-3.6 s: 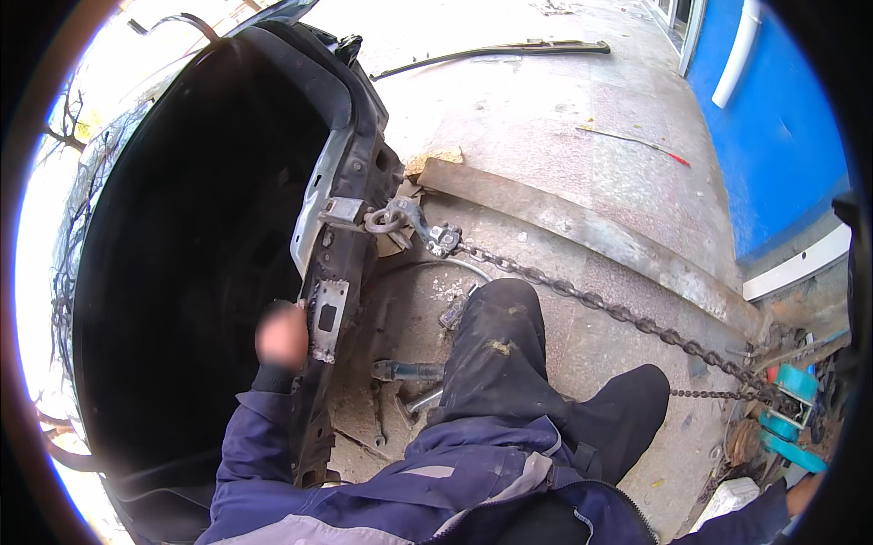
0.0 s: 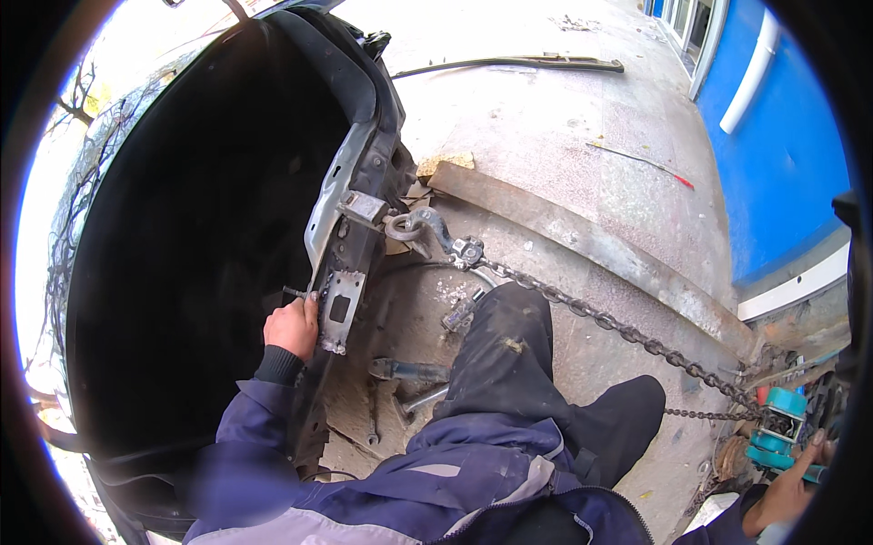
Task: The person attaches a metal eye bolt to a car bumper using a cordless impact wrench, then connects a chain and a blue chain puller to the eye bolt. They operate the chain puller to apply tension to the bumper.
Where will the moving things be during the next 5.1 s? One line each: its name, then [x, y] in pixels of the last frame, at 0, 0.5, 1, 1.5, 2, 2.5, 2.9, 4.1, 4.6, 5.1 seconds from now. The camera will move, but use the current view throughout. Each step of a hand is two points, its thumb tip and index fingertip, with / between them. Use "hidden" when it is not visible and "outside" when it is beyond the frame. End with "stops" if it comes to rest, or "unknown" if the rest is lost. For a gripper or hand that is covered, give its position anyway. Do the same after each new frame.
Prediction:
teal lever chain puller: hidden hidden [768, 457] [764, 442] [799, 427] [779, 429] [777, 428] [792, 427] [768, 428] [773, 428]
left hand: [313, 296]/[304, 316] [310, 302]/[303, 319] [305, 315]/[300, 325] [394, 382]/[377, 356] [396, 498]/[384, 474] [680, 472]/[665, 452] [702, 482]/[658, 478] [758, 515]/[752, 520] [700, 475]/[662, 488] [761, 504]/[740, 516]

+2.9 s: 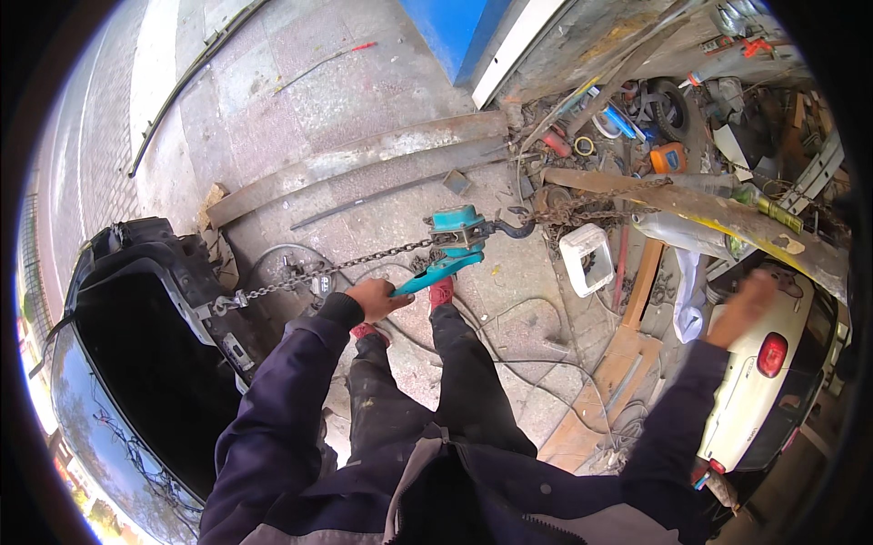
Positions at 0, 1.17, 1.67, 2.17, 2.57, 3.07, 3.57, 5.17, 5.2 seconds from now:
left hand: [411, 300]/[386, 310] [485, 297]/[482, 302] [410, 295]/[403, 309] [494, 284]/[491, 293] [442, 293]/[444, 300] [412, 308]/[388, 311] [461, 309]/[452, 284] [235, 398]/[240, 398] [232, 404]/[237, 405]

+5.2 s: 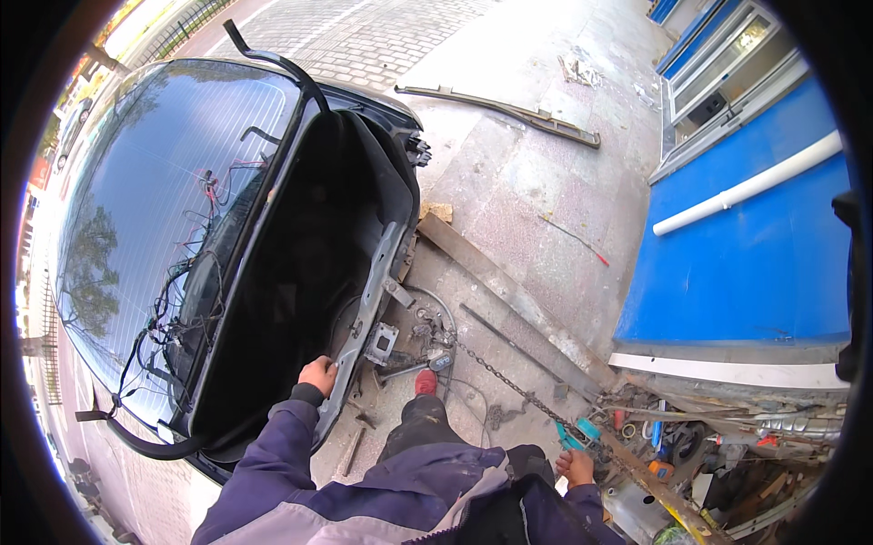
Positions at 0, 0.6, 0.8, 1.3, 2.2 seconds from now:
left hand: [336, 365]/[331, 366] [343, 389]/[341, 386] [348, 382]/[346, 379] [381, 183]/[367, 184] [389, 130]/[357, 127]
right hand: [573, 449]/[567, 449] [601, 452]/[596, 457] [604, 404]/[597, 410] [574, 312]/[571, 319] [608, 263]/[605, 271]

